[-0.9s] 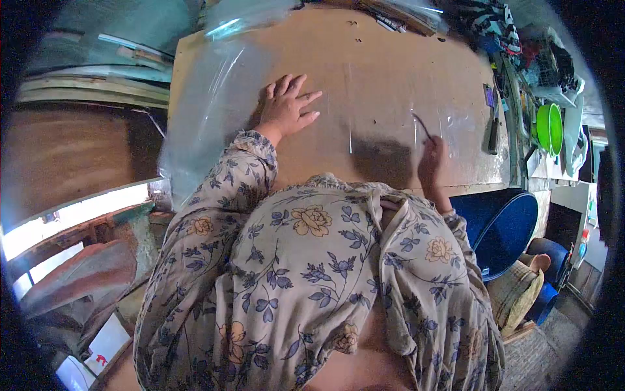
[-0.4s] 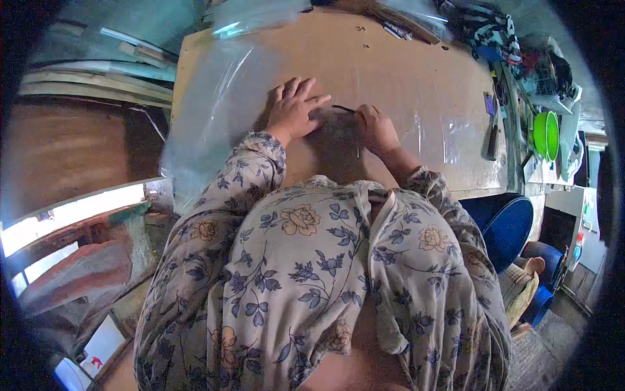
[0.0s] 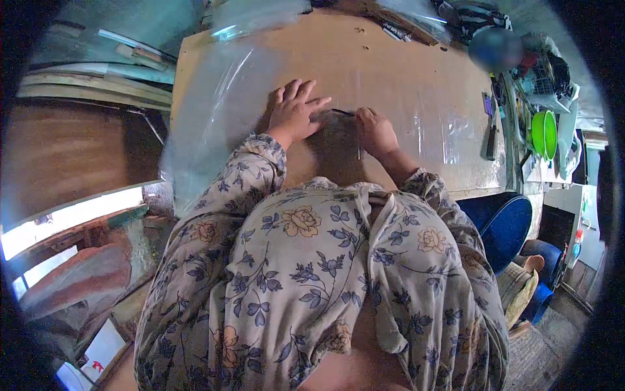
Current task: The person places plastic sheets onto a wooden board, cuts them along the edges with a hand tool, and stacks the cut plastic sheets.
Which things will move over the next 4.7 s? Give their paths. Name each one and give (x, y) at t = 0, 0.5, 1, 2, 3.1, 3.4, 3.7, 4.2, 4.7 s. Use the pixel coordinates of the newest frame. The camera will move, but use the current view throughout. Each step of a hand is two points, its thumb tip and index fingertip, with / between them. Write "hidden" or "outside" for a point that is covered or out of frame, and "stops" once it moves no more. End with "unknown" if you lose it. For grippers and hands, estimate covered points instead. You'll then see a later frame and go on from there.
thin dark curved cutting tool: (350, 113) (382, 96) (493, 182) (512, 159) hidden hidden hidden hidden hidden
single clear plastic sheet: (402, 132) (402, 132) (402, 132) (402, 132) (381, 128) (231, 85) (150, 87) (202, 115) hidden
stack of translucent plastic sheets: (215, 117) (215, 117) (215, 117) (215, 117) (215, 117) (215, 117) (215, 117) (215, 117) (166, 116)
left hand: (319, 121)/(328, 99) (313, 120)/(326, 96) (317, 120)/(324, 99) (321, 144)/(333, 127) (349, 161)/(343, 148) (147, 125)/(147, 122) (71, 164)/(69, 159) (185, 176)/(182, 173) (159, 141)/(150, 133)
right hand: (358, 119)/(358, 115) (386, 108)/(385, 105) (486, 185)/(484, 184) (503, 163)/(503, 167) (430, 127)/(429, 121) (281, 40)/(285, 40) (164, 13)/(160, 11) (222, 57)/(216, 57) (204, 137)/(193, 138)

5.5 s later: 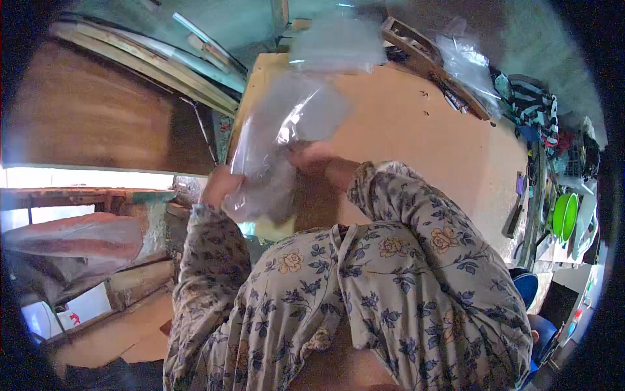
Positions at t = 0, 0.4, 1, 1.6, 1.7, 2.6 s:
stack of translucent plastic sheets: (278, 147) (290, 113) (318, 133) (450, 150) (481, 168) (465, 67)
left hand: (241, 175)/(228, 172) (238, 107)/(250, 96) (299, 153)/(302, 150) (427, 189)/(430, 178) (459, 209)/(465, 198) (424, 95)/(426, 75)
right hand: (291, 157)/(290, 150) (309, 146)/(304, 144) (330, 166)/(325, 167) (439, 208)/(457, 174) (472, 200)/(469, 178) (465, 94)/(466, 74)

